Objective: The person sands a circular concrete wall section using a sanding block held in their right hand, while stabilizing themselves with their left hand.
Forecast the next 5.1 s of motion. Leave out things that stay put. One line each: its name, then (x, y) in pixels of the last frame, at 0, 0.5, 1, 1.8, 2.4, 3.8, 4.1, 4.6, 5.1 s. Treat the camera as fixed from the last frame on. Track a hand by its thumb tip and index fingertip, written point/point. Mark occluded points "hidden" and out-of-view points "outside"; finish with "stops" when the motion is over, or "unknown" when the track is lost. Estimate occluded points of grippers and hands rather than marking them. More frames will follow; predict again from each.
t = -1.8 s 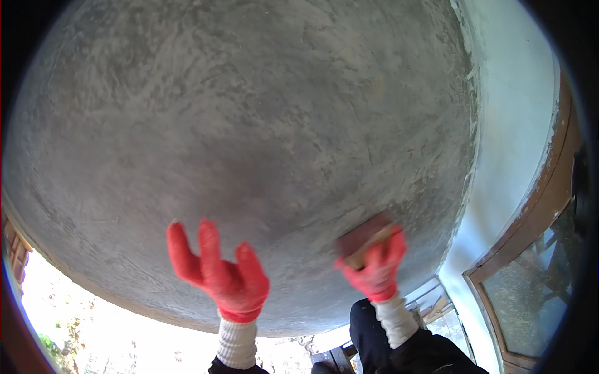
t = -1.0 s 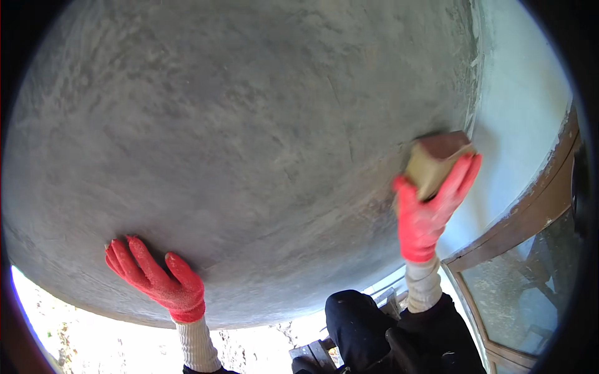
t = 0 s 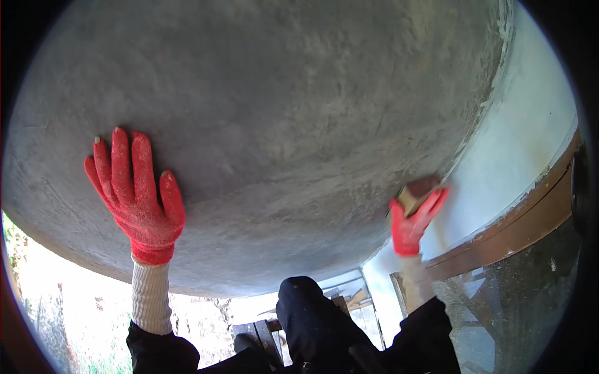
wooden sanding block: (417, 194) (428, 180) (478, 91) (450, 133) (454, 90) (454, 56) (418, 176) (473, 9) (467, 80)
left hand: (161, 168)/(136, 128) (158, 165)/(137, 122) (162, 164)/(139, 122) (170, 157)/(157, 118) (173, 151)/(161, 118) (195, 146)/(176, 105) (202, 147)/(186, 103) (194, 145)/(180, 106) (185, 165)/(170, 128)
right hand: (399, 194)/(446, 180) (408, 180)/(460, 169) (454, 80)/(509, 69) (412, 139)/(482, 119) (417, 105)/(489, 80) (409, 77)/(471, 50) (390, 188)/(434, 164) (435, 21)/outside (437, 87)/(492, 56)

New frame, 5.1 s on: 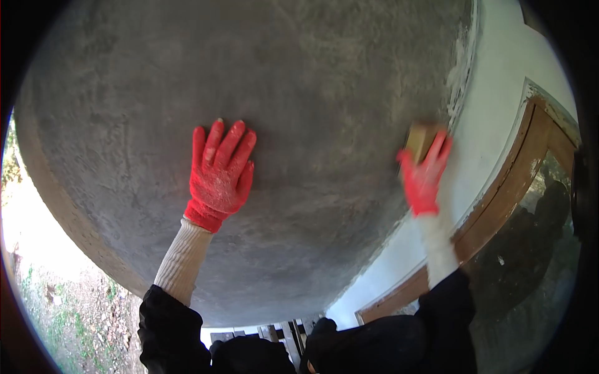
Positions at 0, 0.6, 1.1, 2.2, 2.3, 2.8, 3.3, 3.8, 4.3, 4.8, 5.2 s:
wooden sanding block: (422, 145) (411, 208) (432, 167) (427, 153) (436, 134) (414, 189) (385, 238) (420, 177) (436, 154) (401, 215) (404, 208)
left hand: (250, 162)/(258, 134) (259, 183)/(262, 154) (281, 213)/(291, 194) (312, 146)/(315, 110) (308, 146)/(310, 111) (309, 167)/(316, 133) (308, 180)/(315, 148) (296, 184)/(305, 153) (295, 186)/(305, 155) (304, 186)/(312, 158) (305, 187)/(312, 160)
right hand: (403, 149)/(440, 129) (393, 212)/(429, 194) (421, 165)/(456, 157) (409, 156)/(452, 140) (422, 134)/(465, 121) (394, 194)/(436, 180) (366, 239)/(404, 227) (397, 184)/(440, 171) (422, 153)/(461, 145) (380, 221)/(419, 207) (382, 213)/(423, 205)

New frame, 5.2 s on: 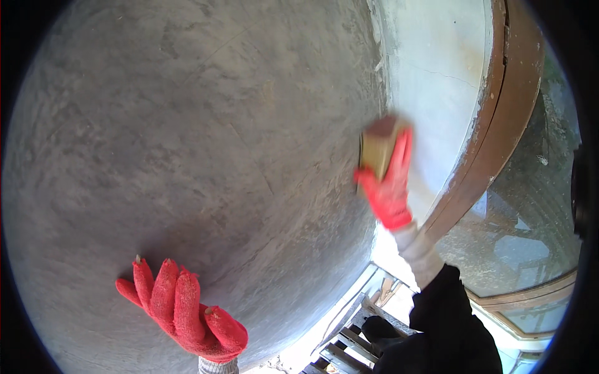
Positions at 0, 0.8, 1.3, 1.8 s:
wooden sanding block: (381, 150) (362, 224) (357, 106) (348, 65)
left hand: (206, 306)/(182, 263) (233, 290)/(208, 253) (242, 264)/(215, 231) (236, 269)/(213, 236)
right hand: (357, 173)/(403, 131) (342, 244)/(377, 207) (328, 127)/(391, 65) (323, 101)/(381, 25)

